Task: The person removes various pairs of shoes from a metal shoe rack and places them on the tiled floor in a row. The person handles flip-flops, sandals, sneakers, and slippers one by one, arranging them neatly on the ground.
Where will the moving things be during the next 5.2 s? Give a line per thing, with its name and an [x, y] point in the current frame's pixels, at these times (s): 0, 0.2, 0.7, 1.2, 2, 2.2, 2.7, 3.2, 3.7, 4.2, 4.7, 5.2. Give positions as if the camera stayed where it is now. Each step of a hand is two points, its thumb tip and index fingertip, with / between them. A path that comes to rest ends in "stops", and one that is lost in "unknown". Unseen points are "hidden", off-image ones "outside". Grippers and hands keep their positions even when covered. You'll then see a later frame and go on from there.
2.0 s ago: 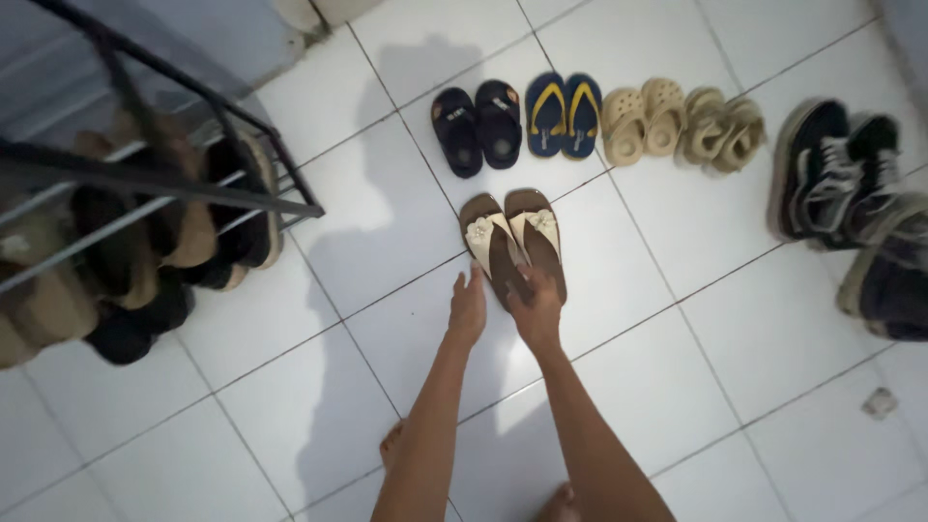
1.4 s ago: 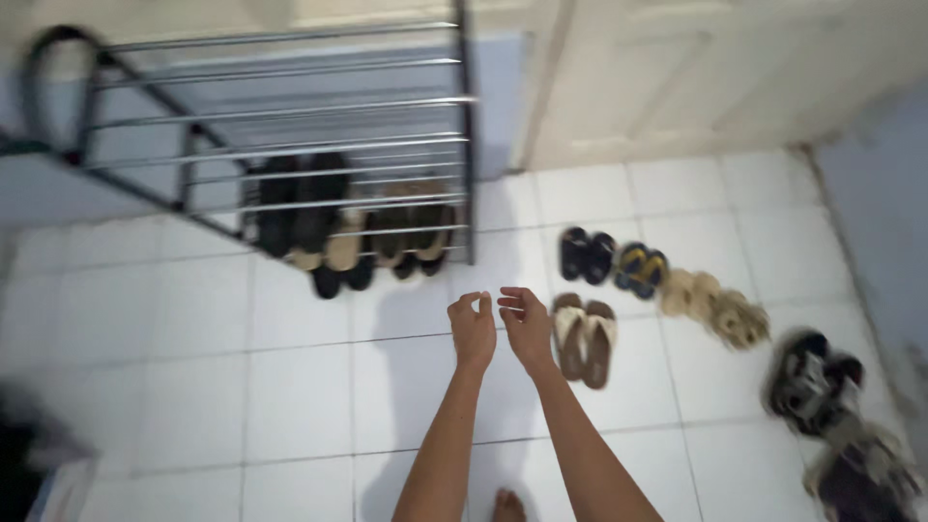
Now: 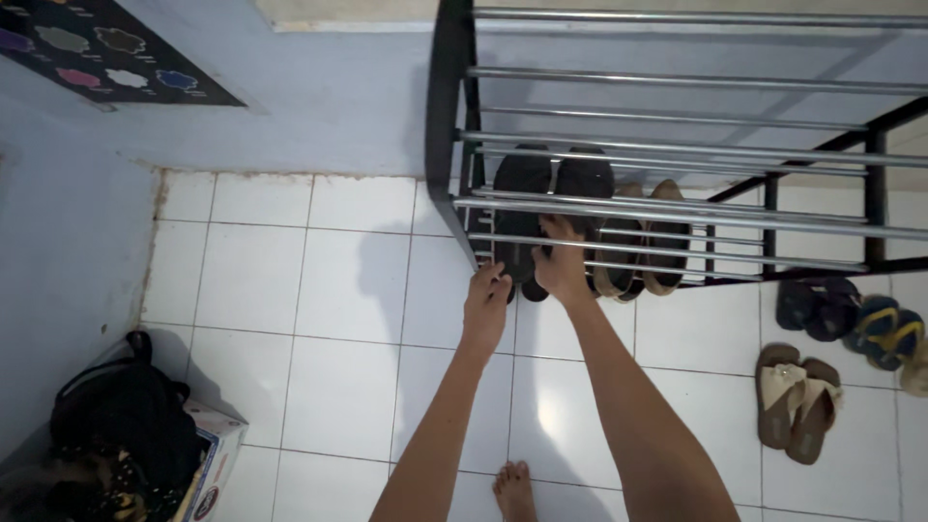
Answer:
black strappy sandal: [519, 210] [513, 233] [663, 368] [872, 494] [851, 434] [827, 423] stops
black strappy sandal: [580, 196] [567, 221] [706, 364] [923, 514] [885, 459] [864, 450] [871, 440] stops
brown pointed flat shoe: [618, 244] [618, 244] [618, 244] [618, 244] [618, 244] [618, 244] [618, 244] [618, 244] [618, 244] [574, 238] [587, 262] [718, 405]
brown pointed flat shoe: [666, 238] [666, 238] [666, 238] [666, 238] [666, 238] [666, 238] [666, 238] [666, 238] [666, 238] [621, 236] [635, 266] [774, 431]
left hand: [507, 282]/[500, 268] [516, 296]/[494, 269] [659, 391]/[651, 384] [836, 511]/[835, 502] [831, 471]/[828, 456] [816, 462]/[810, 442] [822, 465]/[819, 440] [819, 435]/[804, 417] [613, 369]/[603, 346] [580, 319]/[575, 307] [593, 351]/[577, 303] [716, 489]/[707, 429]
right hand: [535, 250]/[541, 221] [533, 275]/[539, 254] [685, 389]/[680, 381] [884, 521]/[893, 502] [850, 470]/[854, 461] [818, 459]/[841, 450] [832, 465]/[851, 457] [834, 437]/[835, 416] [635, 345]/[641, 319] [609, 304]/[607, 262] [614, 336]/[607, 297] [740, 484]/[725, 449]

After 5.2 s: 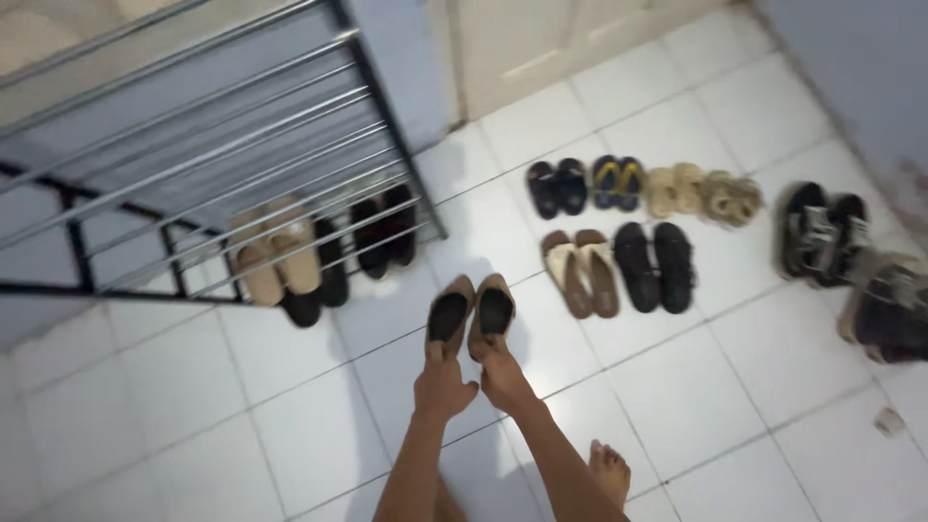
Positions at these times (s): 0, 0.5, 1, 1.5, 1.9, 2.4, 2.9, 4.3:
brown pointed flat shoe: [448, 318] [656, 329] [707, 300] [700, 300] [709, 298] stops
brown pointed flat shoe: [492, 315] [697, 336] [745, 320] [744, 307] stops
beige perforated slipper: [255, 258] [255, 258] [255, 258] [255, 258] [255, 258] [255, 258] [255, 258] [292, 283]
beige perforated slipper: [293, 245] [293, 245] [293, 245] [293, 245] [293, 245] [293, 245] [293, 245] [328, 259]
left hand: [475, 388]/[453, 342] [691, 406]/[671, 377] [764, 370]/[743, 337] [727, 385]/[711, 359] [720, 363]/[712, 340] [612, 314]/[596, 299] [385, 343]/[374, 330] [223, 384]/[222, 382]
right hand: [495, 372]/[475, 350] [687, 406]/[679, 384] [747, 385]/[743, 361] [741, 380]/[738, 348] [722, 375]/[718, 346] [631, 337]/[619, 318] [420, 356]/[408, 343] [278, 317]/[284, 283]

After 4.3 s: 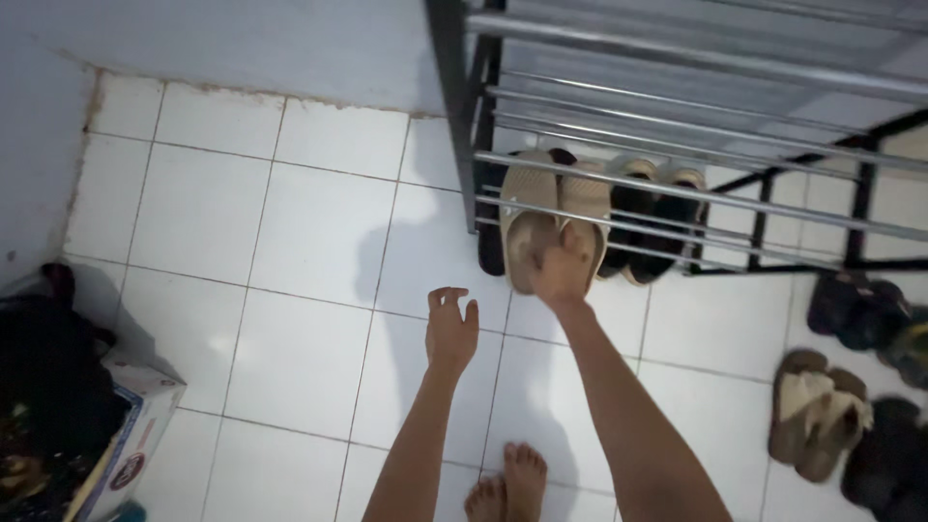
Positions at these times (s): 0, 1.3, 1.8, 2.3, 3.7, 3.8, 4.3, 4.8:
beige perforated slipper: [528, 218] outside outside outside outside stops
beige perforated slipper: [583, 220] outside outside outside outside outside stops
left hand: [472, 303]/[464, 294] outside outside outside outside outside outside outside/[828, 518]
right hand: [528, 258]/[553, 229] outside outside outside outside outside outside outside

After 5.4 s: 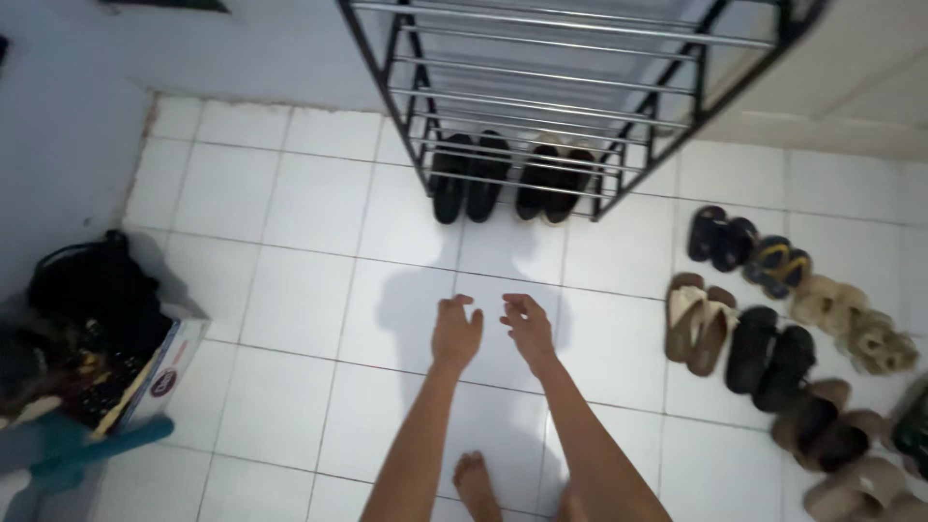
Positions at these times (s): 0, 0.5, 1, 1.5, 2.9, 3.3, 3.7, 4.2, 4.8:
black slip-on shoe with cream sole: [536, 178] [536, 178] [536, 178] [521, 167] outside outside outside outside outside
black slip-on shoe with cream sole: [570, 183] [570, 183] [570, 183] [556, 175] outside outside outside outside outside
left hand: [479, 311]/[469, 300] [470, 260]/[463, 251] [499, 225]/[493, 195] [510, 208]/[511, 199] outside outside outside outside outside
right hand: [511, 306]/[505, 299] [506, 255]/[506, 244] [521, 217]/[540, 193] [540, 213]/[545, 209] outside outside outside outside outside

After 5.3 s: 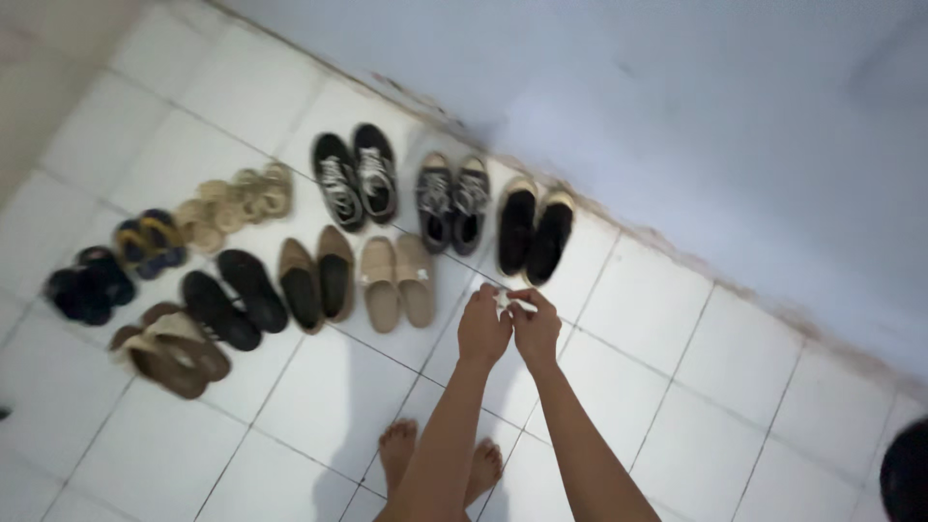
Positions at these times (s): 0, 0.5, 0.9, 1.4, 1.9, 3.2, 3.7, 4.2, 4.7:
black slide sandal: outside outside outside outside outside outside outside [184, 425] [420, 361]
black slide sandal: outside outside outside outside outside outside outside [251, 404] [484, 364]
left hand: [506, 314]/[495, 298] [261, 385]/[245, 379] outside outside outside outside outside [184, 479]/[165, 472] [402, 413]/[383, 396]
right hand: [516, 306]/[512, 298] [342, 368]/[332, 361] outside outside outside outside outside [264, 468]/[273, 451] [481, 434]/[490, 425]

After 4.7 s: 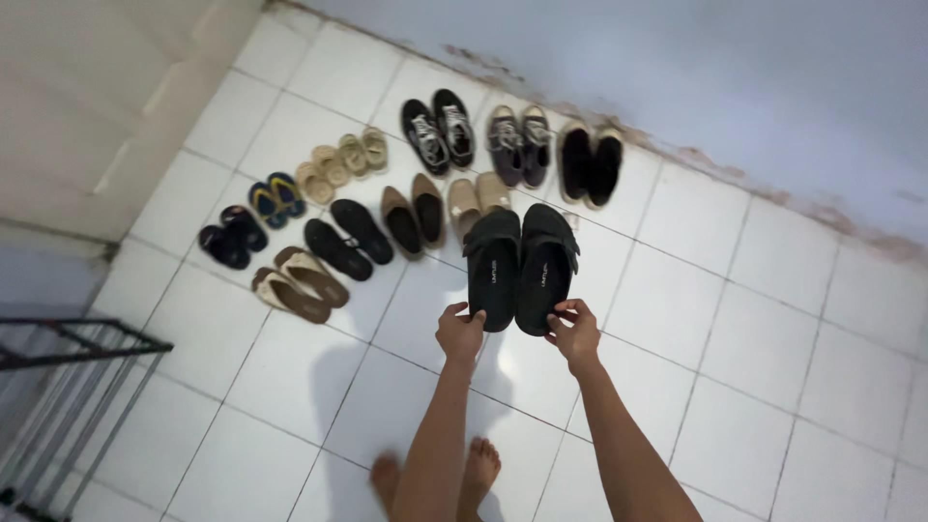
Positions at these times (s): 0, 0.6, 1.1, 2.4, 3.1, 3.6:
black slide sandal: [493, 270] [541, 257] [588, 248] [612, 223] [666, 238] [666, 238]
black slide sandal: [545, 268] [589, 265] [629, 262] [626, 249] stops
left hand: [482, 313]/[464, 305] [522, 289]/[508, 280] [568, 278]/[557, 269] [602, 266]/[596, 257] [749, 188]/[755, 178] outside
right hand: [551, 318]/[557, 311] [585, 309]/[593, 307] [625, 300]/[632, 298] [626, 278]/[633, 272] [847, 224]/[852, 210] outside

